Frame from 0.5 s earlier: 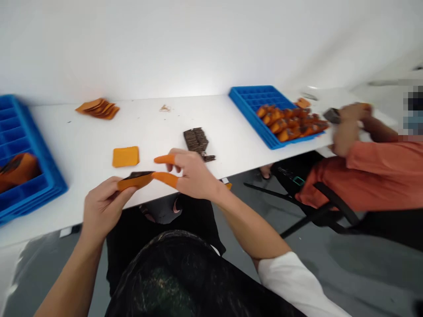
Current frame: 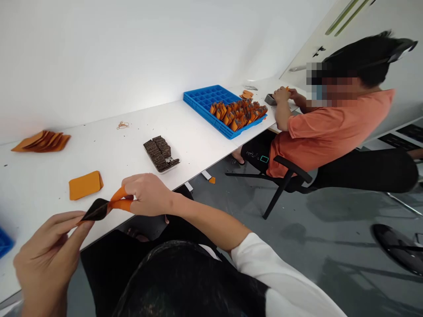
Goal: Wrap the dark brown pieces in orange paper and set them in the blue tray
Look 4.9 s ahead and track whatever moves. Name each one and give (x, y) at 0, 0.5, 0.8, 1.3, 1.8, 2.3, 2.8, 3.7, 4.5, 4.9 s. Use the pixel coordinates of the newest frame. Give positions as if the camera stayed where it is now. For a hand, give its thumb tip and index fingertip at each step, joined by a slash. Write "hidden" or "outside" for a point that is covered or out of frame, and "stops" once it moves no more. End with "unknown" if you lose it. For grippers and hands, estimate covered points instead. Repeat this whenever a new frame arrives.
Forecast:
orange paper sleeve: (96, 213) (105, 221) (102, 237) (102, 243) outside outside outside outside hidden hidden
left hand: (90, 222)/(85, 217) (95, 233)/(97, 224) (93, 248)/(98, 242) (96, 251)/(98, 247) outside outside outside outside (88, 217)/(88, 214) (89, 217)/(88, 215)
right hand: (112, 204)/(113, 203) (115, 219)/(122, 216) (115, 229)/(121, 227) (112, 238)/(119, 232) (123, 219)/(124, 209) (126, 205)/(129, 200) (127, 206)/(130, 200) (125, 208)/(128, 203) (177, 161)/(174, 164) (175, 156)/(174, 158)

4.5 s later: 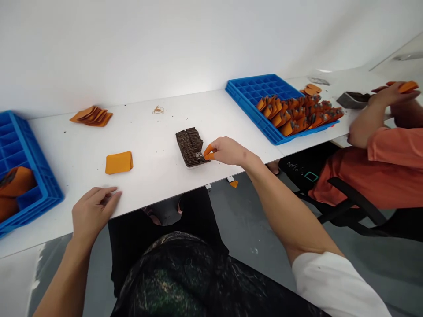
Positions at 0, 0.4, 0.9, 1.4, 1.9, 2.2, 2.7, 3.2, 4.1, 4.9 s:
orange paper sleeve: (119, 162) (119, 162) (119, 162) (119, 162) (119, 162) (119, 162) (120, 159) (107, 191) (118, 191) (119, 194)
dark brown piece: hidden hidden hidden (200, 155) (204, 151) (202, 149) (177, 179) (115, 188) (117, 187) (121, 199)
left hand: (117, 192)/(117, 188) (118, 191)/(118, 189) (119, 192)/(118, 189) (119, 192)/(117, 189) (115, 191)/(114, 188) (119, 171)/(115, 161) (114, 163)/(118, 167) (112, 195)/(104, 202) (118, 198)/(114, 204) (115, 198)/(118, 197)
right hand: (208, 157)/(204, 159) (207, 152)/(205, 153) (206, 158)/(203, 156) (207, 157)/(204, 157) (208, 152)/(209, 152) (206, 153)/(207, 150) (185, 181)/(186, 176) (127, 191)/(126, 185) (129, 186)/(133, 192) (132, 194)/(153, 207)

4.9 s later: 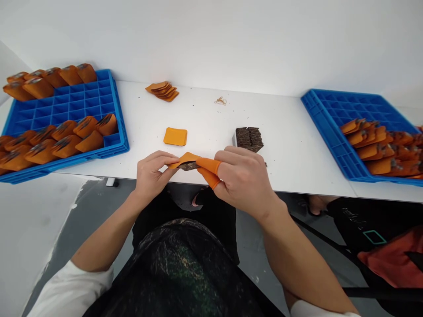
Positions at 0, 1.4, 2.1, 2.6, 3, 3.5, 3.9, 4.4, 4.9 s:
orange paper sleeve: (187, 161) (182, 170) (71, 133) (85, 138) (84, 134) hidden hidden hidden hidden
dark brown piece: hidden hidden hidden hidden hidden hidden hidden (265, 157) (277, 147)
left hand: (179, 163)/(181, 163) (178, 172)/(179, 169) (58, 130)/(60, 132) (81, 138)/(87, 140) (84, 137)/(92, 142) (117, 149)/(118, 140) (169, 146)/(168, 142) (177, 137)/(174, 133) (175, 134)/(174, 137)
right hand: (206, 165)/(219, 184) (196, 171)/(191, 172) (192, 164)/(192, 161) (193, 165)/(192, 164) (193, 166)/(192, 165) (204, 173)/(202, 173) (260, 167)/(258, 158) (266, 160)/(267, 162) (280, 150)/(276, 154)

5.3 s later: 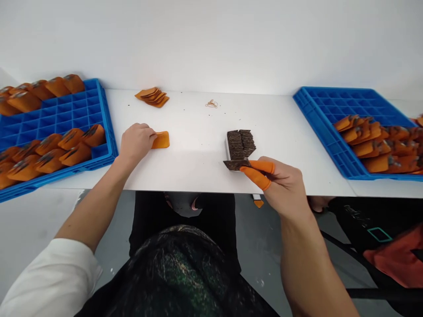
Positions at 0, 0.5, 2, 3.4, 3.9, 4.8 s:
orange paper sleeve: (159, 139) (165, 161) (173, 170) (59, 146) (74, 149) hidden
dark brown piece: (236, 165) (195, 165) (175, 165) hidden hidden hidden
left hand: (154, 135)/(155, 139) (165, 166)/(152, 170) (164, 173)/(163, 166) (36, 143)/(43, 145) (62, 148)/(71, 147) (83, 168)/(82, 152)
right hand: (244, 171)/(239, 168) (204, 171)/(198, 171) (185, 174)/(181, 176) (189, 172)/(189, 171) (190, 173)/(190, 172) (189, 174)/(189, 175)

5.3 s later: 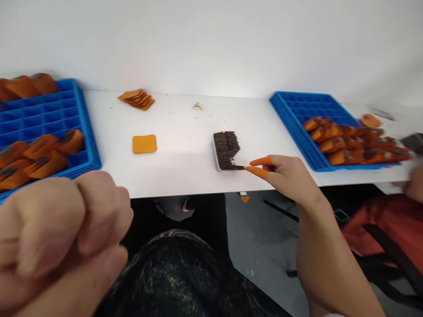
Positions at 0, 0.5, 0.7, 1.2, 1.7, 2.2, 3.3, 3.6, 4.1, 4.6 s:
orange paper sleeve: (144, 144) (144, 144) (144, 144) (144, 140) (141, 159) (157, 179) (149, 182) (149, 187) (154, 187) (152, 193)
dark brown piece: hidden hidden (237, 167) (246, 154) (240, 157) (189, 173) (146, 188) (152, 188) (154, 184) hidden
right hand: (246, 166)/(249, 166) (244, 170)/(239, 166) (246, 168)/(241, 168) (251, 155)/(249, 156) (245, 164)/(249, 158) (194, 180)/(199, 171) (159, 189)/(165, 199) (167, 188)/(176, 203) (167, 187)/(161, 187) (163, 190)/(157, 191)

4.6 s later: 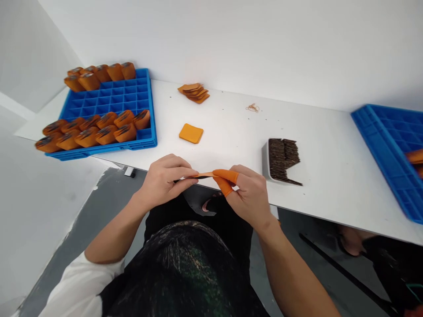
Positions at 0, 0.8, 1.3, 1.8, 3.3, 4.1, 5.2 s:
orange paper sleeve: (204, 175) (118, 124) (123, 126) (122, 125) (122, 129) hidden hidden
left hand: (197, 179)/(199, 177) (108, 123)/(114, 126) (117, 125)/(122, 125) (115, 127)/(119, 128) (118, 131)/(121, 132) (134, 144)/(129, 128) (194, 131)/(189, 135)
right hand: (217, 175)/(209, 175) (222, 171)/(224, 165) (222, 172)/(223, 168) (220, 173)/(221, 171) (218, 176)/(219, 178) (219, 176)/(218, 177) (259, 179)/(255, 177)

